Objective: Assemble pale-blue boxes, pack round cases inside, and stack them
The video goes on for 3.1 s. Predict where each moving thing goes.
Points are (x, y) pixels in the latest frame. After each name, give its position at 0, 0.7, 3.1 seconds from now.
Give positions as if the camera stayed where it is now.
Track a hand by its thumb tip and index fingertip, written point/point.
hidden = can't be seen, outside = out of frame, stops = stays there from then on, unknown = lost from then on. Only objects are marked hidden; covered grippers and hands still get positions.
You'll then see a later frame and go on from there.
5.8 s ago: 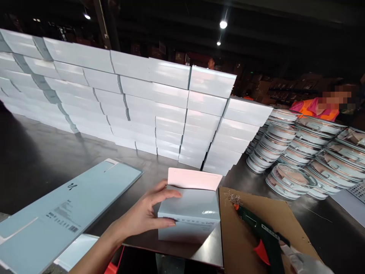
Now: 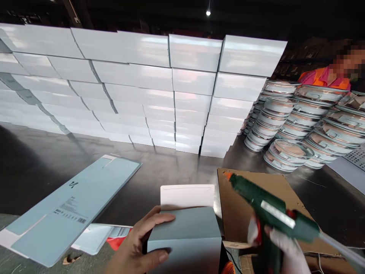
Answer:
green hot glue gun: (273, 213) (260, 202) (260, 202)
pale-blue box: (185, 232) (186, 243) (187, 195)
round clear case with pink contents: (290, 151) (290, 151) (176, 183)
left hand: (166, 246)/(168, 217) (168, 244)/(164, 219) (170, 214)/(167, 180)
right hand: (260, 220)/(248, 219) (202, 260)/(201, 217) (219, 208)/(211, 179)

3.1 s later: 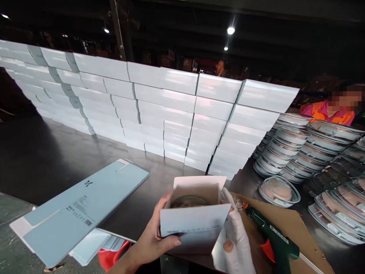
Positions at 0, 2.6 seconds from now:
pale-blue box: (195, 217) (194, 208)
left hand: (177, 235)/(175, 196) (178, 220)/(187, 197)
right hand: (229, 238)/(220, 203) (263, 221)/(264, 206)

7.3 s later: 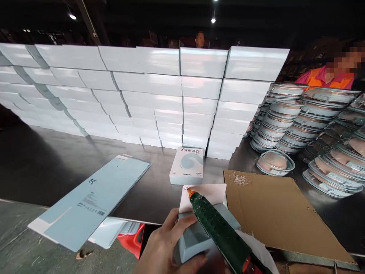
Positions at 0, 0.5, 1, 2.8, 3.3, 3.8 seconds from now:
green hot glue gun: hidden (272, 246) (281, 204) stops
pale-blue box: (202, 228) (198, 233) (202, 237) (176, 204) (200, 210) (196, 206)
round clear case with pink contents: (275, 163) (275, 163) (275, 163) (273, 160) (246, 172) (188, 197)
left hand: (194, 252)/(199, 219) (182, 249)/(183, 218) (182, 255)/(184, 223) (164, 211)/(168, 201) (183, 235)/(191, 183) (180, 234)/(178, 187)

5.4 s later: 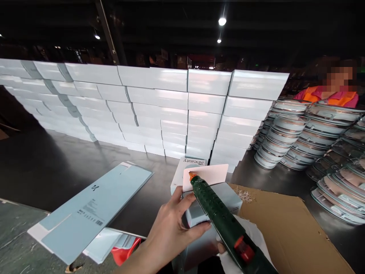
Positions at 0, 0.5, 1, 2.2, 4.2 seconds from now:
green hot glue gun: (222, 221) (268, 227) (287, 235) (293, 243) (293, 243)
pale-blue box: (205, 213) (203, 214) (203, 213) hidden (191, 169)
pale-blue box: (92, 209) (92, 209) (92, 209) (92, 209) (207, 222)
left hand: (205, 220)/(205, 196) (195, 216)/(195, 196) (187, 228)/(192, 203) (163, 208)/(161, 189) (191, 249)/(187, 199)
right hand: (218, 243)/(221, 247) (268, 241)/(250, 235) (286, 227)/(293, 232) unknown

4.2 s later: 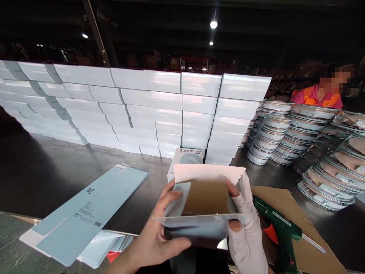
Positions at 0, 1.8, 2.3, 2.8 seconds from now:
green hot glue gun: (279, 227) hidden (276, 223) (271, 222)
pale-blue box: (202, 213) (191, 236) (188, 248) (192, 250)
left hand: (188, 237)/(183, 193) (183, 259)/(188, 225) (171, 266)/(174, 230) (174, 265)/(174, 236)

